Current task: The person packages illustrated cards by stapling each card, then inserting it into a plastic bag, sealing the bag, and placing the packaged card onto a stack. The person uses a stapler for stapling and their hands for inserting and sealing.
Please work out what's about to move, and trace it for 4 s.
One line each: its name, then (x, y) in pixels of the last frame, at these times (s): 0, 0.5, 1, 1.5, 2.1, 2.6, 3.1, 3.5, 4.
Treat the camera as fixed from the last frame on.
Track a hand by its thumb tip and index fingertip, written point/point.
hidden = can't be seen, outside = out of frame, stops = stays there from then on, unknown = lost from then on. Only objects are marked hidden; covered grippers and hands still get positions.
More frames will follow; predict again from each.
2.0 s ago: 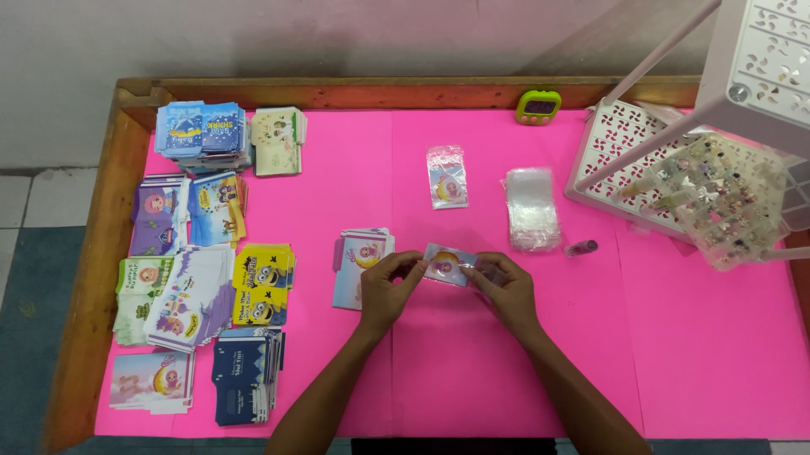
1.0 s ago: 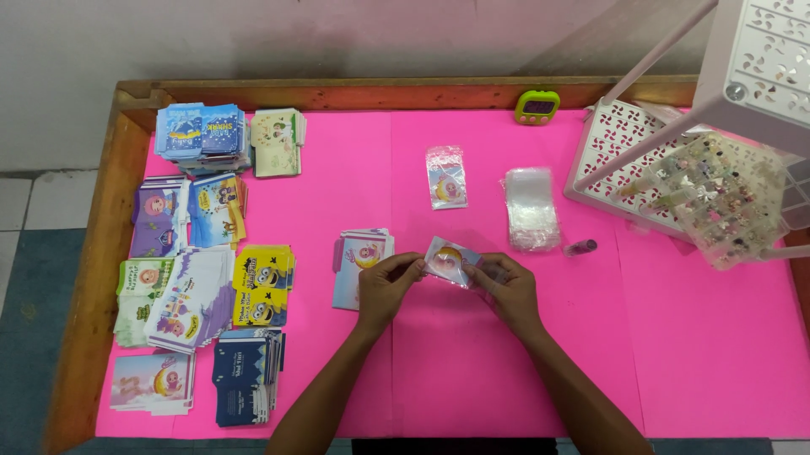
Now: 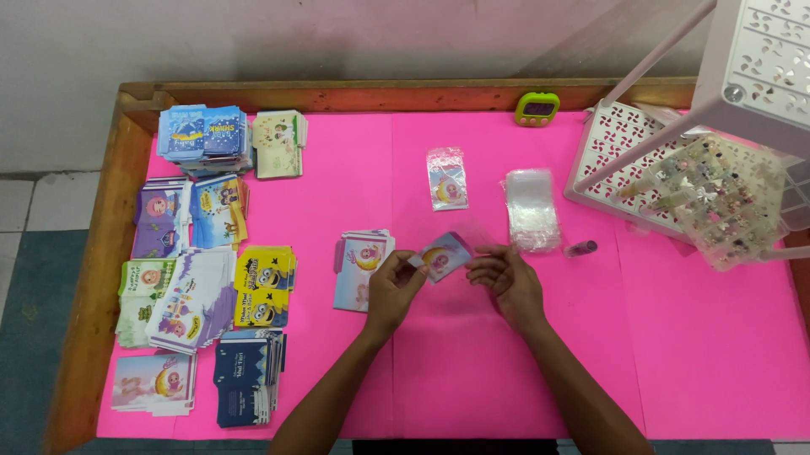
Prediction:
illustrated card in clear plastic bag: (445, 255) (450, 253) (453, 259) (475, 279) (485, 275) (470, 259) (471, 258) (458, 264) (454, 258)
left hand: (425, 269)/(422, 259) (437, 275)/(434, 267) (438, 273)/(436, 270) (454, 293)/(454, 285) (461, 295)/(461, 295) (447, 281)/(450, 281) (440, 278)/(431, 266) (442, 284)/(439, 280) (436, 279)/(432, 272)
right hand: (516, 244)/(480, 245) (464, 275)/(465, 272) (464, 277)/(467, 279) (461, 283)/(465, 281) (465, 274)/(471, 272) (461, 273)/(465, 268) (460, 284)/(464, 282) (472, 274)/(463, 281) (468, 278)/(460, 277)

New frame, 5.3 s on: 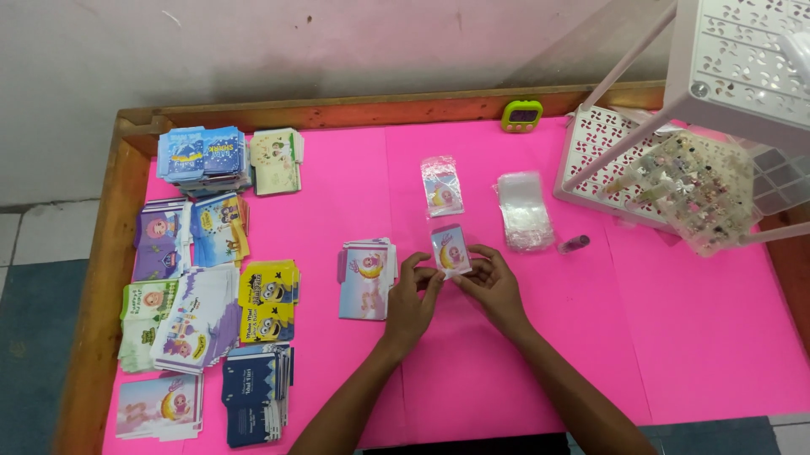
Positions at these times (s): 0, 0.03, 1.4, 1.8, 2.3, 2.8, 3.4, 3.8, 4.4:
illustrated card in clear plastic bag: (451, 249) (450, 249) (439, 193) stops
unfolded moon-print card with white back: (364, 281) (364, 281) (364, 281) (364, 281) (364, 281) (364, 281) (364, 273) (427, 287) (443, 275)
left hand: (438, 273)/(428, 256) (438, 273)/(429, 256) (444, 287)/(441, 269) (443, 288)/(440, 269) (431, 279)/(427, 261) (393, 264)/(375, 258) (372, 263)/(367, 265) (403, 267)/(407, 264) (460, 293)/(459, 270)
right hand: (452, 282)/(469, 249) (453, 281)/(469, 250) (458, 214)/(466, 206) (458, 216)/(468, 206) (446, 220)/(464, 209) (449, 272)/(461, 247) (449, 283)/(460, 260) (471, 269)/(467, 258) (467, 275)/(473, 258)

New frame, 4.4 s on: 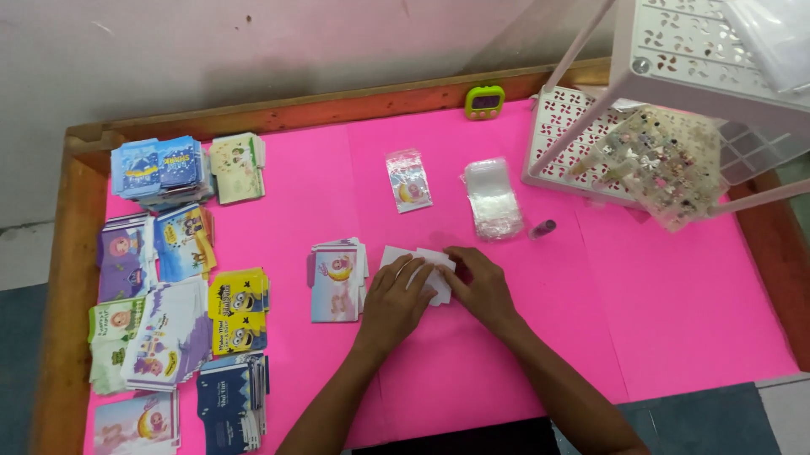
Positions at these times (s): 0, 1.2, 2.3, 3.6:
small purple stapler: (543, 229) (465, 291) (441, 260) (436, 257)
left hand: (436, 288)/(433, 264) (418, 288)/(426, 273) stops
right hand: (442, 268)/(447, 251) (454, 293)/(461, 281) (429, 265)/(437, 255) (424, 261)/(433, 252)

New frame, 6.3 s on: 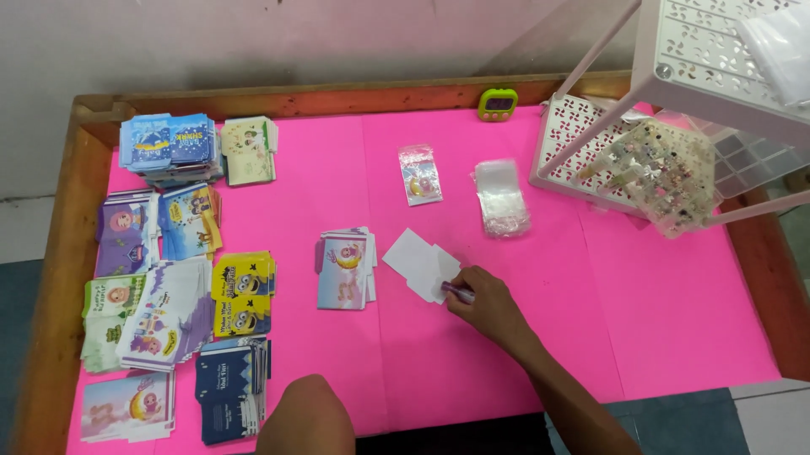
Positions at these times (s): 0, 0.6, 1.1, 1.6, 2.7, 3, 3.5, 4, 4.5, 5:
small purple stapler: (458, 292) (480, 286) (461, 275) (449, 261) (482, 286) (557, 236) stops
left hand: (432, 454)/outside (447, 296)/(436, 292) (435, 285)/(429, 274) (437, 288)/(431, 276) (432, 288)/(436, 273) (451, 307)/(442, 278) (453, 310)/(447, 282) (444, 299)/(444, 279) (436, 292)/(438, 281) (428, 293)/(436, 291)
right hand: (448, 297)/(457, 289) (466, 292)/(474, 281) (448, 279)/(458, 269) (439, 264)/(446, 257) (472, 294)/(472, 274) (541, 243)/(554, 230) (534, 248)/(578, 223) (469, 294)/(467, 269) (457, 294)/(456, 290) (453, 290)/(457, 285)

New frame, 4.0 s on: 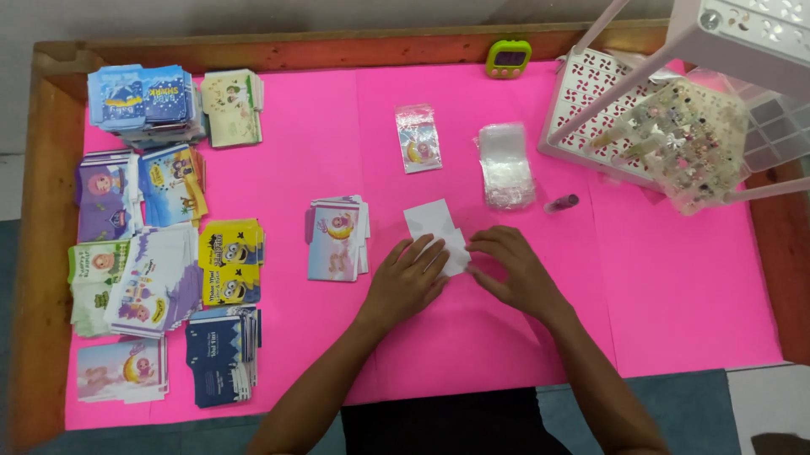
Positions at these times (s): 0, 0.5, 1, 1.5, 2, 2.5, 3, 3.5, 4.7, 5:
left hand: (446, 274)/(447, 253) (438, 266)/(440, 255) (429, 267)/(438, 265) (427, 269)/(438, 263) (425, 271)/(437, 268) (420, 269)/(438, 267) (422, 271)/(438, 267) (424, 272)/(438, 268) (412, 277)/(434, 263) (411, 276)/(433, 262)
right hand: (472, 269)/(471, 244) (459, 268)/(458, 264) (456, 264)/(460, 259) (455, 261)/(460, 258) (460, 254)/(462, 249) (455, 264)/(459, 253) (454, 264)/(458, 255) (455, 264)/(459, 256) (430, 278)/(441, 291) (433, 280)/(441, 290)

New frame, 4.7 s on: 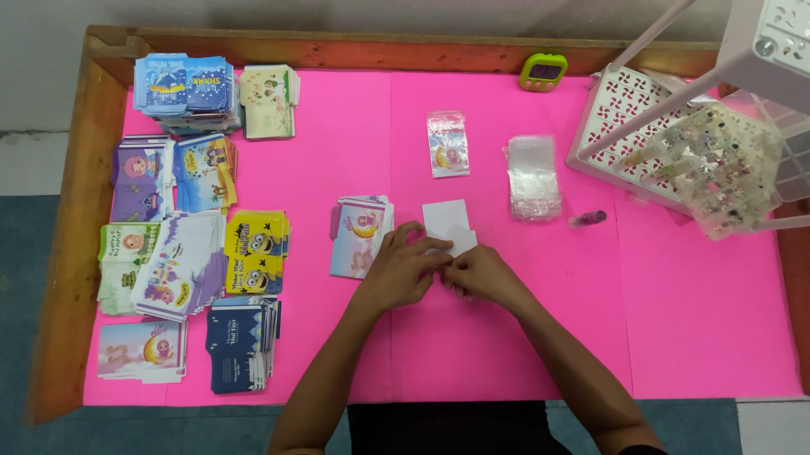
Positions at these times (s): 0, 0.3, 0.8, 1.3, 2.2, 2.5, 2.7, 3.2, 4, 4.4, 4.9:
unfolded moon-print card with white back: (449, 231) (448, 231) (449, 233) (448, 230) (448, 231) (444, 227) (445, 229) (446, 228) (443, 253) (448, 252) (452, 252)
left hand: (426, 273)/(450, 262) (426, 272)/(449, 260) (426, 270)/(449, 261) (428, 269)/(450, 255) (425, 269)/(444, 258) (425, 267)/(444, 252) (424, 268)/(444, 247) (426, 268)/(446, 248) (452, 261)/(450, 239) (461, 243)/(461, 221) (462, 238)/(463, 226)
right hand: (444, 275)/(454, 289) (447, 277)/(455, 289) (479, 269)/(486, 282) (455, 272)/(462, 284) (477, 261)/(484, 275) (452, 261)/(460, 275) (448, 268)/(457, 281) (481, 257)/(489, 271) (470, 255)/(472, 222) (475, 258)/(478, 226) (486, 242)/(483, 227)

